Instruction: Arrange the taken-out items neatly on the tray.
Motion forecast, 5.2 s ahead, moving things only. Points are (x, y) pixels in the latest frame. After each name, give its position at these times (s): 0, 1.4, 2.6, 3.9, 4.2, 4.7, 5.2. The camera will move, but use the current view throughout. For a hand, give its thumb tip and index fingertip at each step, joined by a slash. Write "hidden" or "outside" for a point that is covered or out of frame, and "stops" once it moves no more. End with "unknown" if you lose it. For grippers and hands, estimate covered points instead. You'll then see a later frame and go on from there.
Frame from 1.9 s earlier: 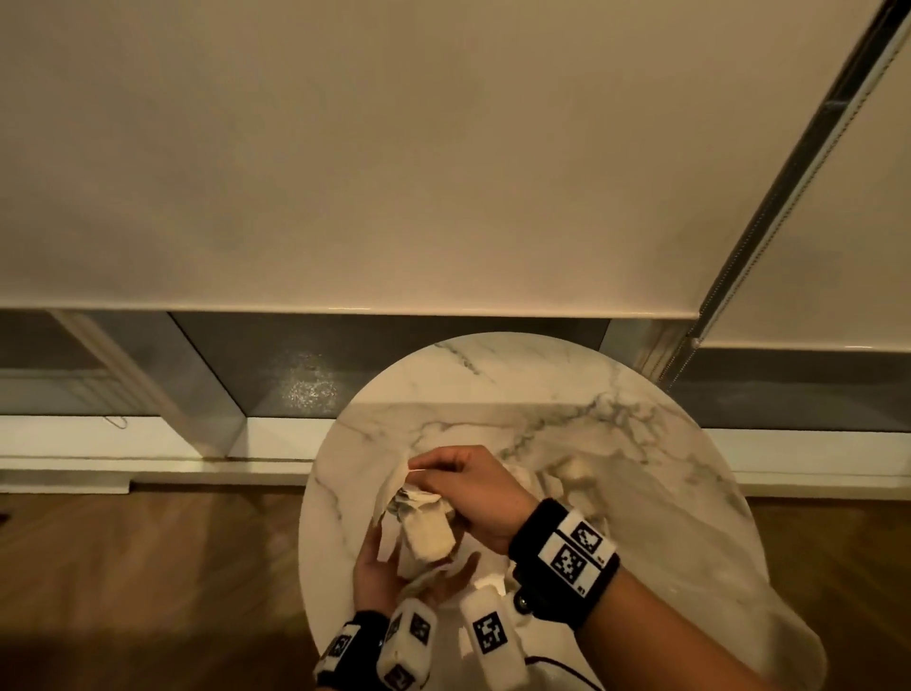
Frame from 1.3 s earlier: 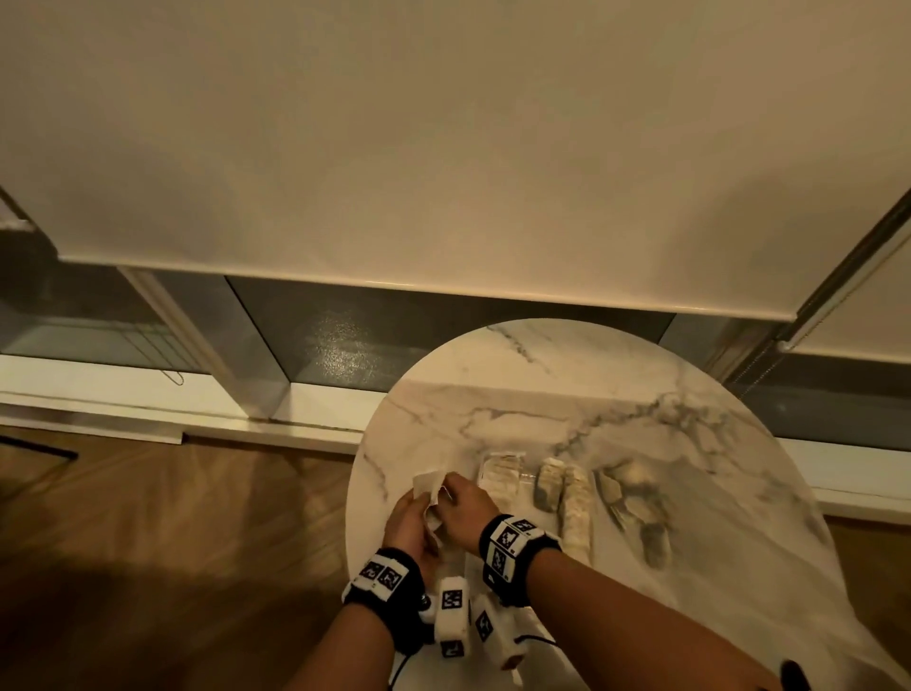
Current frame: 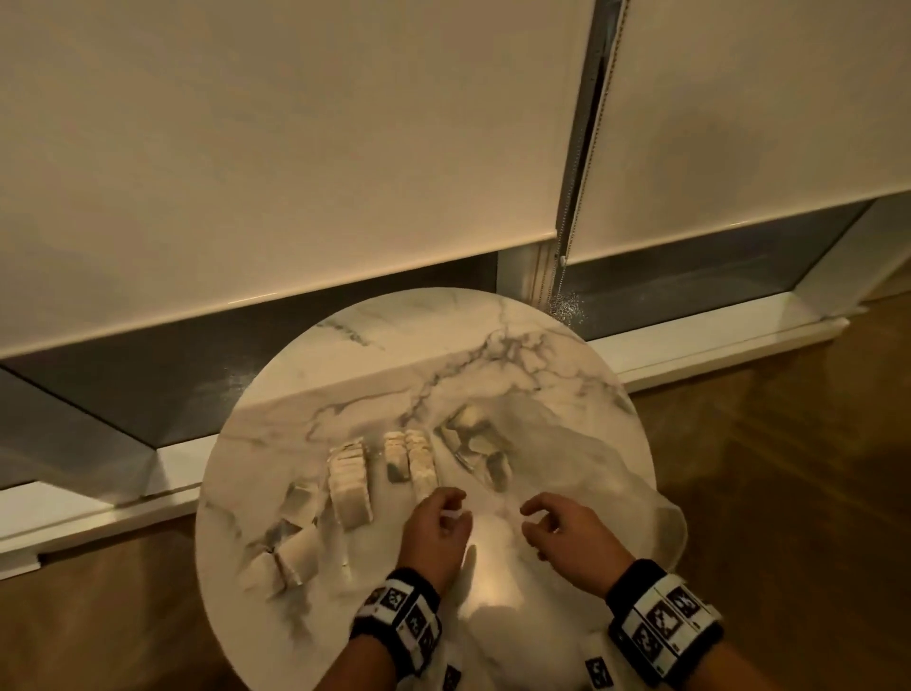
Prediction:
clear plastic bag: (569, 477) (538, 437) (523, 430) stops
white tea bag: (299, 554) (286, 551) (276, 525) (339, 511) (339, 516) (341, 517) (330, 520)
left hand: (465, 513)/(467, 495) (290, 570)/(294, 564) (275, 507)/(280, 506) (319, 527)/(318, 525) (340, 555)/(342, 536) (325, 554)/(319, 527) (296, 537)/(299, 516)
right hand: (523, 526)/(520, 518) (471, 484)/(488, 461) (292, 524)/(303, 528) (357, 501)/(359, 497) (352, 509)/(364, 497) (354, 514)/(365, 506) (356, 527)/(358, 516)

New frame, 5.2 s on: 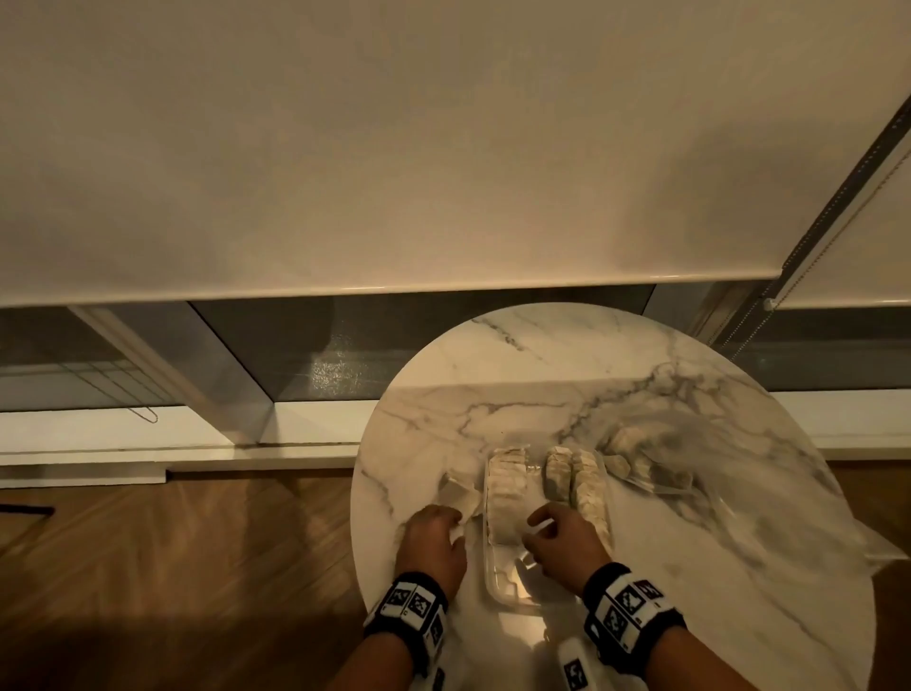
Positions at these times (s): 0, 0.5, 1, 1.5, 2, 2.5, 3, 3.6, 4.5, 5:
white tea bag: (460, 500) (464, 500) (476, 495) (507, 519) (522, 529) (504, 532) stops
left hand: (463, 531)/(462, 509) (458, 520)/(456, 521) (461, 485)/(465, 491) (492, 506)/(493, 507) (480, 538)/(480, 531) (485, 541)/(483, 534) stops
right hand: (523, 537)/(527, 527) (536, 533)/(536, 522) (524, 519)/(524, 497) (509, 521)/(511, 522) (530, 538)/(537, 540) (504, 537)/(514, 532) (508, 552)/(522, 521) (521, 529)/(527, 508) (506, 529)/(516, 512) (513, 538)/(532, 506)

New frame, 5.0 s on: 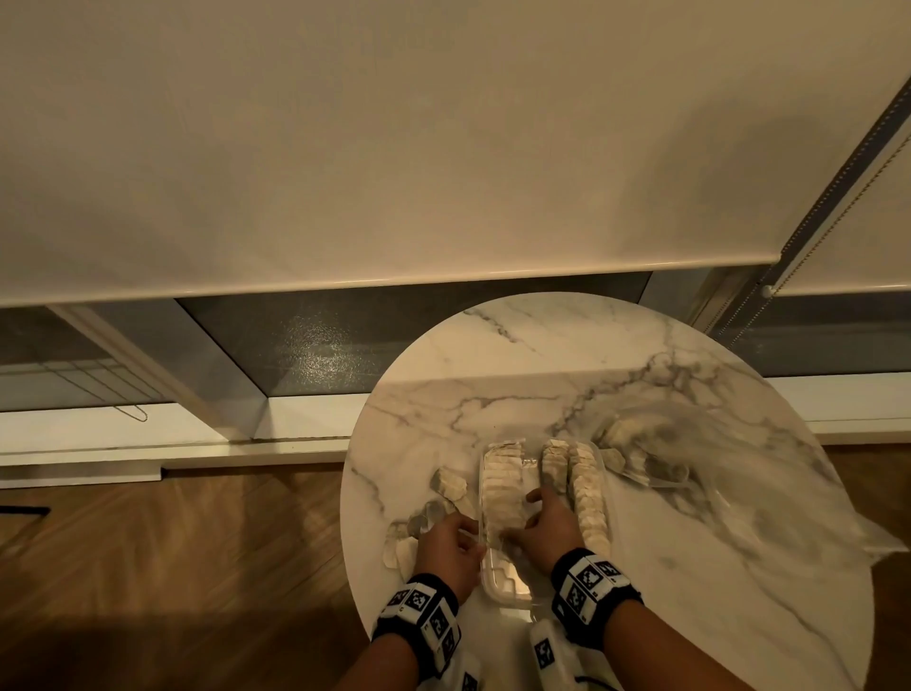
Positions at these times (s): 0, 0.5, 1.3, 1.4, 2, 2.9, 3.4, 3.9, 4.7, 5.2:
white tea bag: hidden hidden hidden hidden hidden hidden hidden (408, 552) (411, 552) (472, 534)
left hand: (479, 549)/(480, 536) (480, 548)/(482, 537) (477, 549)/(480, 535) (478, 549)/(480, 535) (477, 548)/(481, 535) (479, 550)/(482, 536) (482, 550)/(481, 536) (478, 547)/(473, 558) (412, 558)/(413, 552) (452, 533)/(462, 524)
right hand: (506, 537)/(525, 504) (505, 524)/(518, 492) (496, 488)/(503, 457) (495, 487)/(504, 461) (512, 454)/(522, 445) (499, 553)/(521, 524) (501, 535)/(518, 519) (505, 519)/(517, 525) (522, 546)/(521, 549) (488, 532)/(489, 526)

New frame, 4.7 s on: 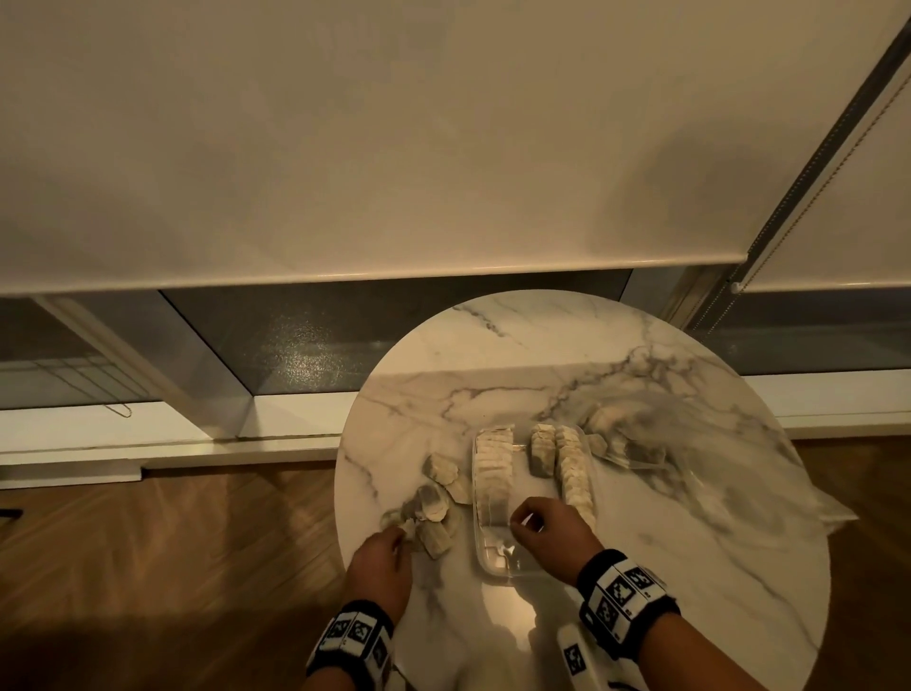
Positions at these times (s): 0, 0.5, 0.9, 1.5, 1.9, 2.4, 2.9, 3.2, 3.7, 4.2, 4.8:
white tea bag: (406, 531) (466, 509) (492, 514) (531, 505) (532, 510) (554, 497) (550, 490) (547, 469) hidden hidden hidden
left hand: (406, 537)/(407, 533) (446, 509)/(456, 502) (477, 513)/(477, 503) (527, 521)/(525, 514) (530, 512)/(529, 503) (550, 495)/(556, 486) (540, 480)/(546, 478) (538, 459)/(538, 458) (537, 451)/(538, 451) (542, 452)/(524, 444) (545, 449)/(528, 441)
right hand: (512, 523)/(510, 525) (481, 508)/(481, 503) (497, 526)/(503, 530) (539, 493)/(539, 494) (539, 514)/(540, 507) (553, 495)/(551, 498) (562, 482)/(561, 475) (594, 498)/(594, 478) (596, 494)/(592, 481) (594, 492)/(590, 481) (592, 500)/(593, 485)

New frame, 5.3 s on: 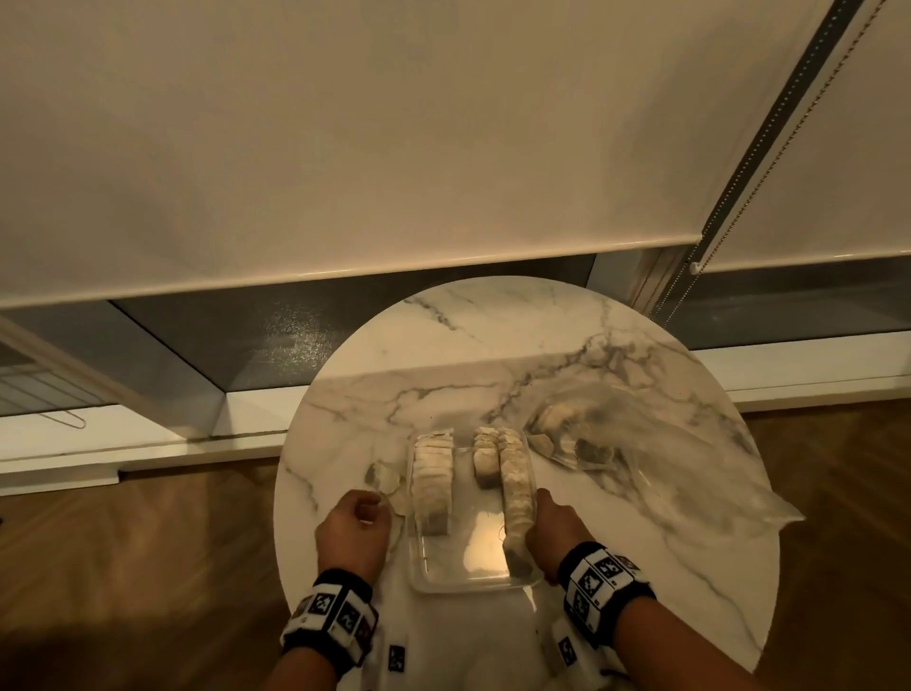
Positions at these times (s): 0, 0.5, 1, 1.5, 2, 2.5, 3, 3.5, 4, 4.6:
white tea bag: hidden (375, 556) (362, 536) (391, 515) (412, 532) (421, 527) (438, 502) (448, 514) (462, 502) (480, 485)
left hand: (383, 508)/(382, 505) (390, 567)/(373, 540) (364, 541)/(363, 544) (379, 530)/(386, 524) (401, 531)/(402, 529) (413, 519)/(417, 507) (424, 524)/(422, 519) (446, 517)/(451, 510) (461, 497)/(461, 501) (473, 486)/(472, 494)
right hand: (529, 519)/(534, 508) (521, 523)/(532, 509) (522, 524)/(549, 495) (404, 505)/(402, 516) (420, 518)/(425, 520) (436, 517)/(436, 519) (448, 496)/(449, 499) (451, 510)/(456, 497) (521, 515)/(554, 475) (523, 517)/(528, 507)

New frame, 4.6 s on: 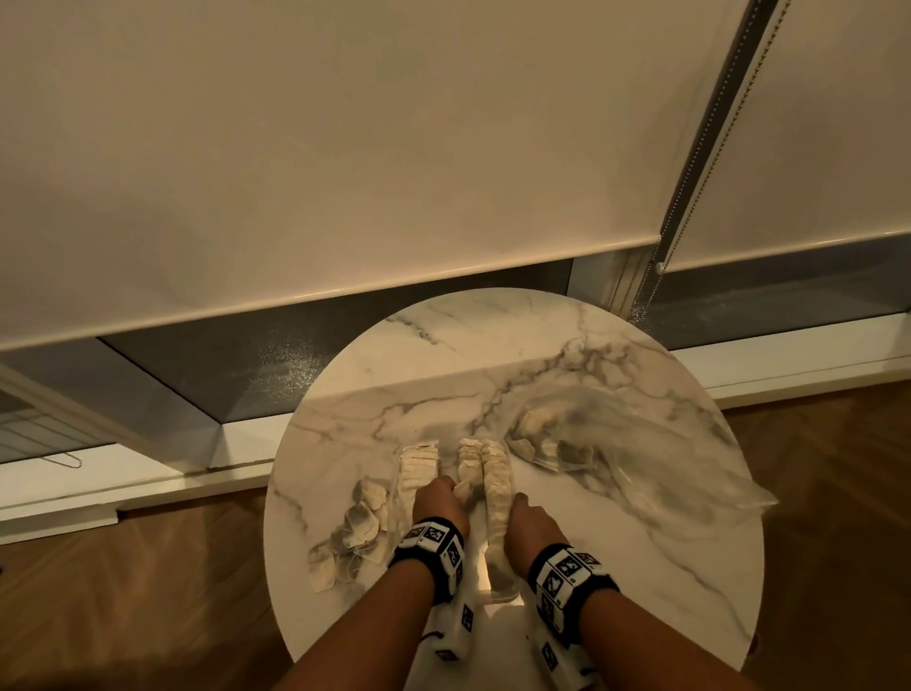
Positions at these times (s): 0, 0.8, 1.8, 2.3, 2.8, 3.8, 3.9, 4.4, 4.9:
white tea bag: hidden hidden hidden hidden hidden (343, 526) (344, 528) (351, 557) (373, 560)
left hand: (457, 494)/(457, 502) (468, 488)/(458, 492) (470, 480)/(459, 470) (361, 539)/(359, 534) (351, 570)/(342, 536) (328, 526)/(329, 522) (329, 528)/(328, 524) (332, 558)/(329, 551) (366, 558)/(366, 550)
right hand: (509, 521)/(514, 511) (511, 521)/(513, 511) (510, 525)/(515, 513) (506, 523)/(520, 510) (504, 519)/(521, 508) (496, 528)/(522, 501) (499, 527)/(523, 504) (461, 507)/(476, 482) (377, 560)/(373, 576)

